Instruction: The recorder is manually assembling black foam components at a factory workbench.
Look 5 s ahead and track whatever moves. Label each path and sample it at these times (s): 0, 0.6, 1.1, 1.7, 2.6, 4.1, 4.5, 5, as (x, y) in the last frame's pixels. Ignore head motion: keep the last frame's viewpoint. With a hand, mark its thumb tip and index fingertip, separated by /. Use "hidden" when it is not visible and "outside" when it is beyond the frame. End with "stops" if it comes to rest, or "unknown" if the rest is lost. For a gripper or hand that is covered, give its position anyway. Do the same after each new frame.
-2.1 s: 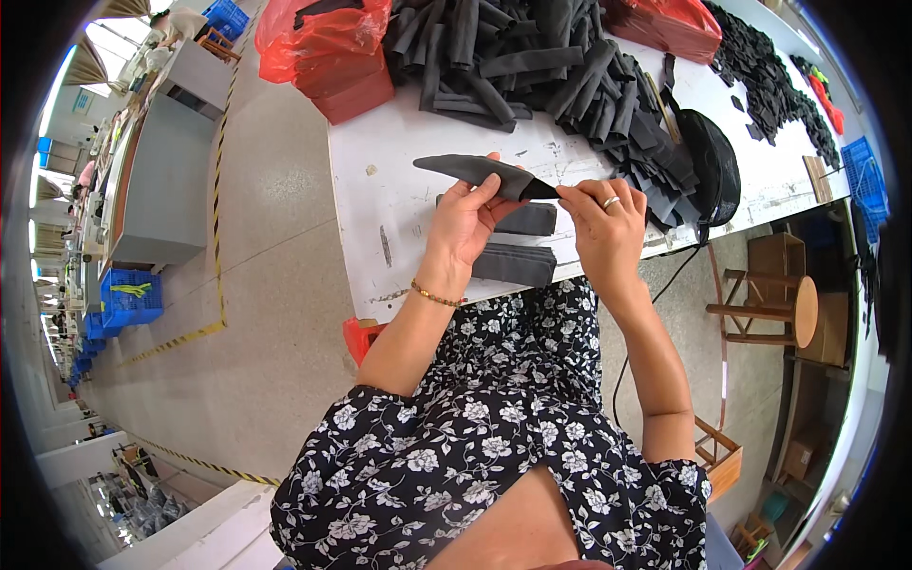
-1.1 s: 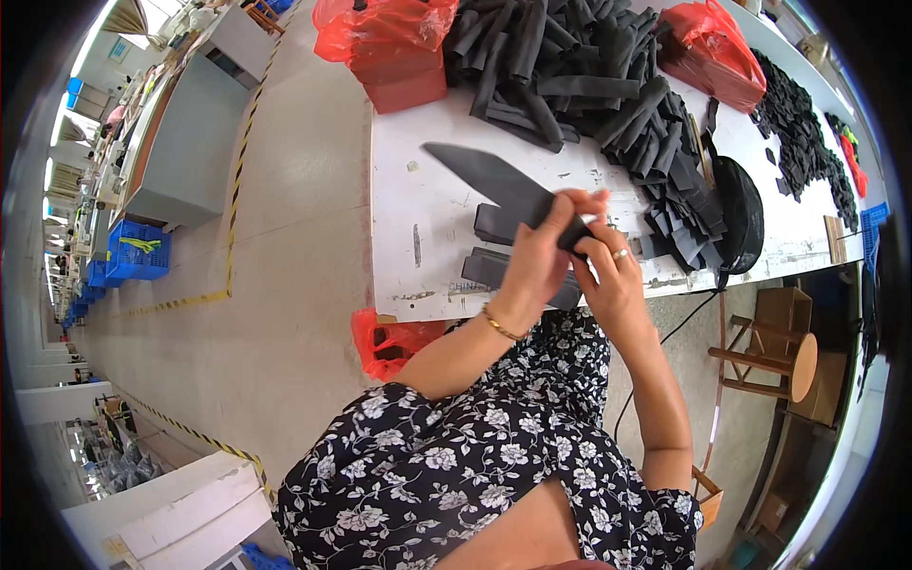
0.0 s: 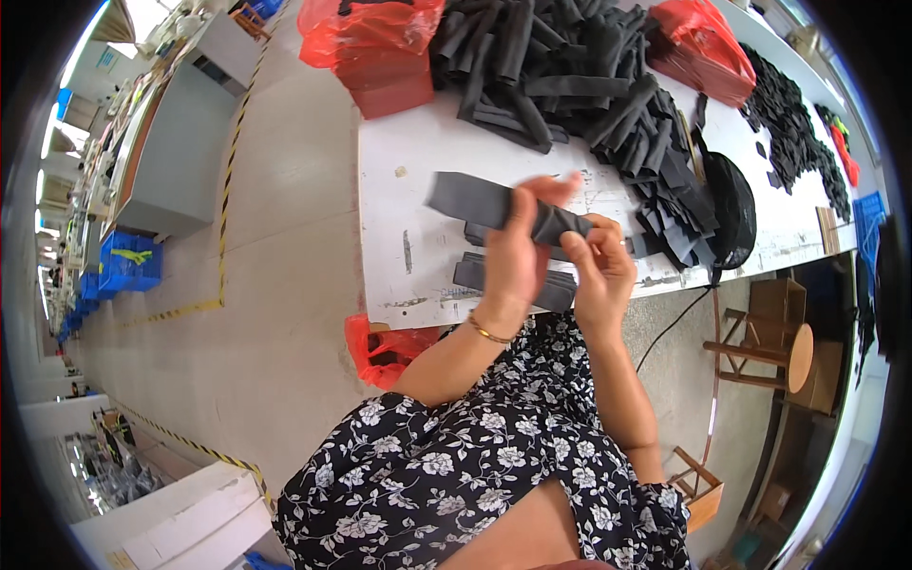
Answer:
dark gray fabric sleeve: (510, 209) (526, 230) (515, 272) (512, 280) (536, 282) stops
dark gray fabric sleeve: (527, 117) (527, 117) (527, 117) (527, 117) (527, 117) (537, 189) (527, 188) (536, 192)
flat black foam strip: hidden hidden hidden hidden hidden (626, 239) (611, 242) (599, 236)
left hand: (509, 188)/(537, 177) (472, 205)/(481, 200) (460, 234)/(462, 235) (492, 258)/(485, 232) (511, 150)/(503, 141) (542, 207)/(554, 189) (534, 196)/(539, 183) (542, 199)/(549, 186)
right hand: (568, 243)/(577, 245) (590, 253)/(598, 246) (575, 268)/(577, 259) (531, 294)/(547, 256) (668, 218)/(670, 211) (636, 256)/(639, 234) (598, 259)/(616, 233) (606, 252)/(609, 231)

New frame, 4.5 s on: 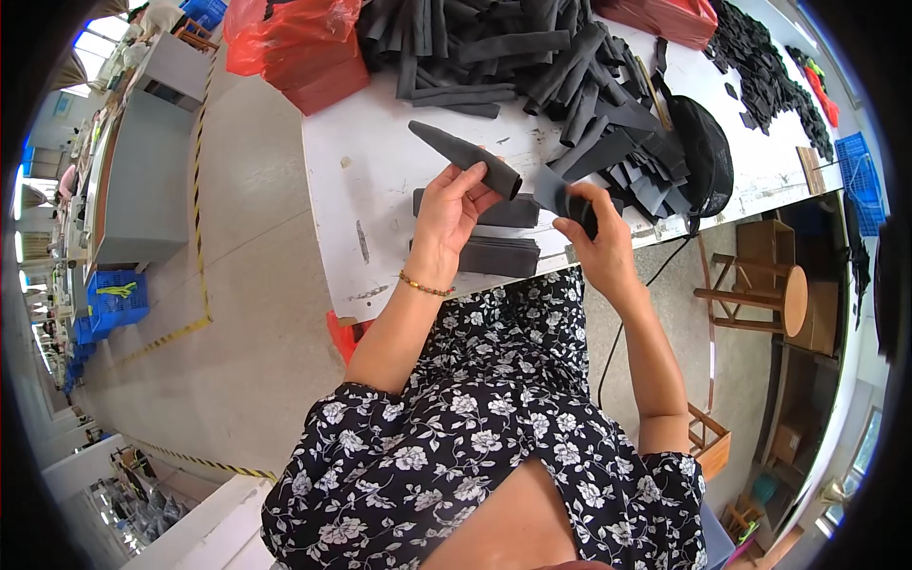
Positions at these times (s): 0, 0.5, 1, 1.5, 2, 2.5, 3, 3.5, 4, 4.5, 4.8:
dark gray fabric sleeve: (467, 157) (477, 160) (468, 156) (443, 167) (440, 162) (441, 180) (460, 180) (458, 190) (446, 174) (467, 192) (451, 253)
left hand: (478, 165)/(483, 150) (485, 166)/(494, 151) (504, 177)/(489, 135) (495, 163)/(524, 157) (464, 143)/(492, 133) (484, 173)/(515, 169) (419, 163)/(432, 152) (423, 179)/(435, 168) (385, 167)/(389, 168) (407, 178)/(410, 188) (402, 233)/(403, 240)
right hand: (555, 222)/(572, 191) (560, 213)/(560, 191) (547, 213)/(558, 173) (523, 229)/(532, 200) (535, 218)/(540, 210) (525, 219)/(526, 215) (544, 220)/(541, 211) (540, 227)/(544, 211) (553, 164)/(557, 149) (536, 197)/(533, 199) (542, 247)/(539, 242)

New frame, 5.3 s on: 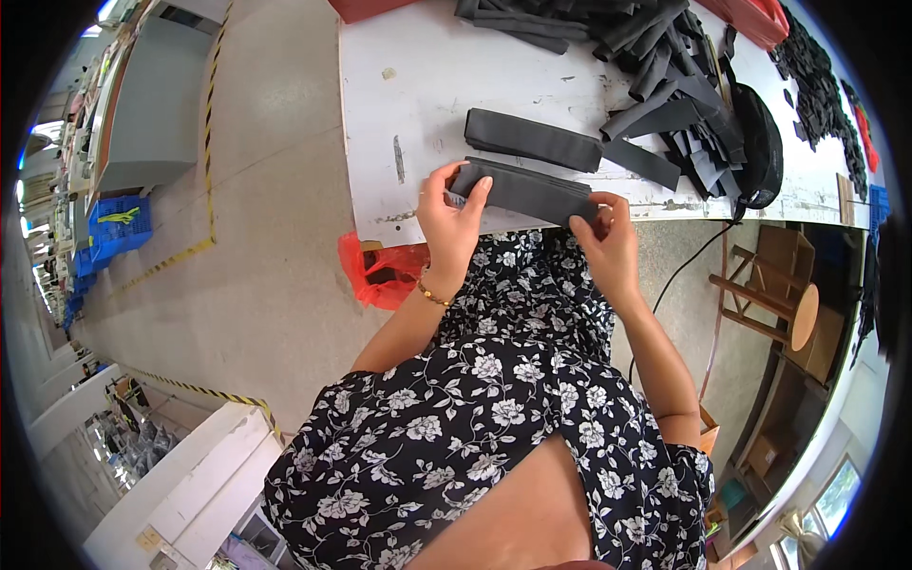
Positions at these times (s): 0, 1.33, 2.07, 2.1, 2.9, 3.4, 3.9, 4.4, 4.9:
dark gray fabric sleeve: hidden (543, 75) (539, 90) (542, 90) (511, 77) (526, 105) (491, 84) (536, 104) (543, 100)
flat black foam strip: hidden (662, 154) (626, 147) (626, 146) (614, 164) hidden hidden hidden hidden
left hand: (487, 176)/(469, 166) (546, 89)/(551, 72) (543, 84)/(550, 84) (546, 85)/(552, 85) (577, 89)/(595, 81) (533, 78)/(562, 76) (545, 86)/(573, 84) (534, 75)/(570, 73) (508, 73)/(541, 66)
right hand: (574, 215)/(589, 199) (643, 175)/(664, 163) (636, 173)/(638, 143) (635, 170)/(637, 141) (603, 179)/(623, 135) (587, 171)/(590, 146) (588, 163)/(595, 150) (613, 179)/(621, 163) (617, 174)/(619, 161)

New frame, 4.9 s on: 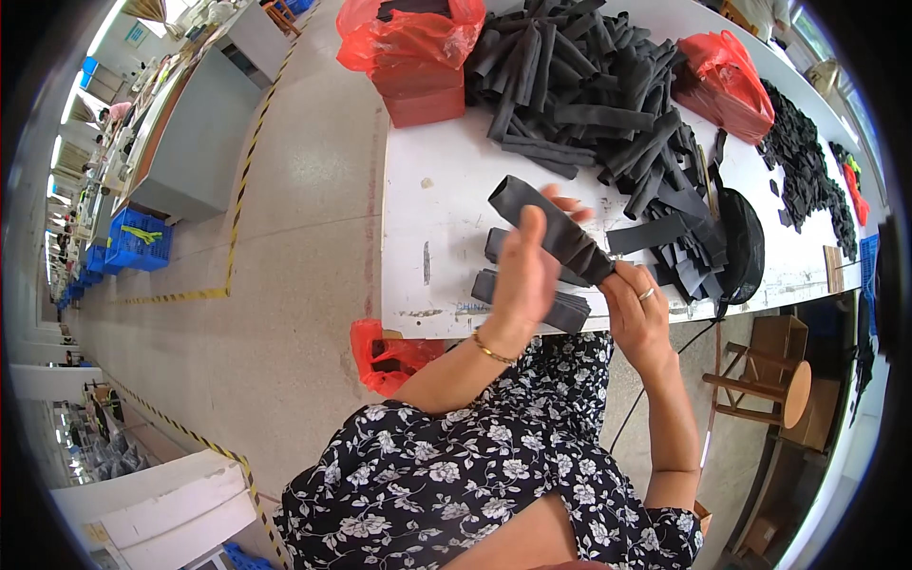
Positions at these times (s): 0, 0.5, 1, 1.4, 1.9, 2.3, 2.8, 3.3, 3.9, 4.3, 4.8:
dark gray fabric sleeve: (553, 229) (559, 250) (560, 255) (561, 242) (575, 243) (554, 253) (545, 256) (565, 265) stops
dark gray fabric sleeve: hidden hidden hidden hidden hidden hidden hidden hidden (578, 175) (532, 197) (536, 197)
left hand: (529, 206)/(554, 198) (507, 219)/(516, 210) (512, 209)/(519, 206) (493, 206)/(500, 202) (492, 203)/(496, 203) (486, 212)/(490, 214) (502, 225)/(494, 217) (628, 189)/(626, 196) (592, 199)/(594, 189) (553, 200)/(557, 198) (560, 199)/(554, 193)
right hand: (608, 287)/(609, 277) (616, 314)/(616, 302) (617, 310)/(616, 302) (610, 270)/(618, 273) (648, 242)/(641, 240) (596, 263)/(597, 268) (590, 271)/(607, 261) (633, 257)/(631, 235) (652, 223)/(659, 219) (614, 270)/(626, 248) (620, 256)/(622, 240)

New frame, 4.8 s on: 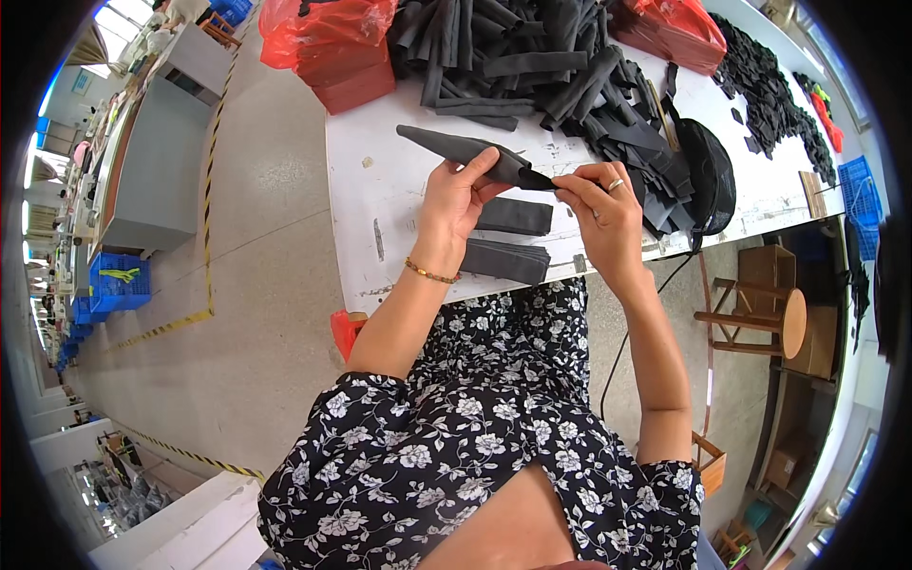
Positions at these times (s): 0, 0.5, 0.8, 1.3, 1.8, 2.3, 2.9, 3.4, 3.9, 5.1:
dark gray fabric sleeve: (467, 152) (472, 152) (475, 151) (470, 155) (460, 160) (440, 151) (447, 168) (445, 187) (476, 191) (485, 168)
left hand: (491, 150)/(487, 146) (502, 155)/(498, 144) (504, 157)/(501, 143) (502, 161)/(507, 146) (520, 172)/(492, 137) (517, 168)/(544, 170) (469, 144)/(497, 134) (494, 180)/(526, 177) (441, 172)/(451, 166) (436, 166)/(440, 173)
right hand: (563, 196)/(561, 178) (579, 200)/(568, 178) (583, 198)/(573, 175) (581, 204)/(564, 186) (571, 200)/(561, 176) (541, 225)/(543, 203) (550, 225)/(551, 213) (539, 225)/(539, 222) (566, 236)/(564, 230) (574, 175)/(568, 171)

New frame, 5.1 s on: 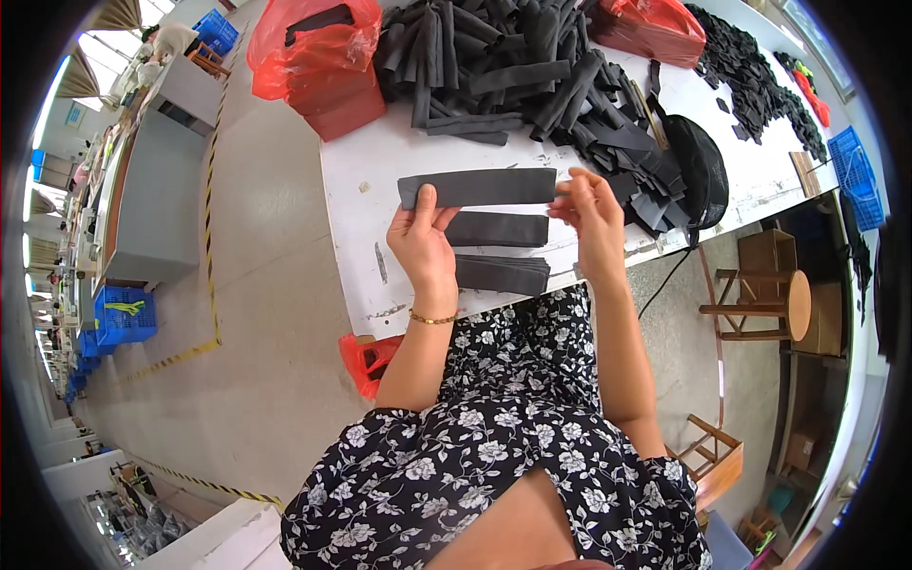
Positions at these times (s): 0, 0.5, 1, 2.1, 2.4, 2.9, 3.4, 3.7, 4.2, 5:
dark gray fabric sleeve: (477, 187) (493, 198) (488, 227) (496, 234) stops
dark gray fabric sleeve: hidden hidden hidden (456, 139) (461, 173) (463, 177) (448, 176) (456, 174) (459, 181) (444, 188)
flat black foam strip: hidden hidden hidden hidden (546, 171) (554, 198) (539, 215) (532, 211) (547, 205) hidden
left hand: (431, 187)/(435, 194) (435, 183)/(440, 185) (447, 222)/(433, 217) (452, 136)/(462, 134) (457, 160)/(462, 162) (470, 171)/(477, 168) (460, 164)/(462, 166) (471, 165)/(471, 165) (493, 177)/(485, 172) (499, 183)/(533, 177)
right hand: (565, 184)/(559, 181) (564, 208)/(564, 204) (539, 232)/(551, 209) (597, 176)/(585, 144) (545, 208)/(547, 178) (556, 223)/(566, 193) (547, 238)/(554, 202) (549, 229)/(546, 203) (543, 220)/(539, 192) (541, 242)/(542, 223)

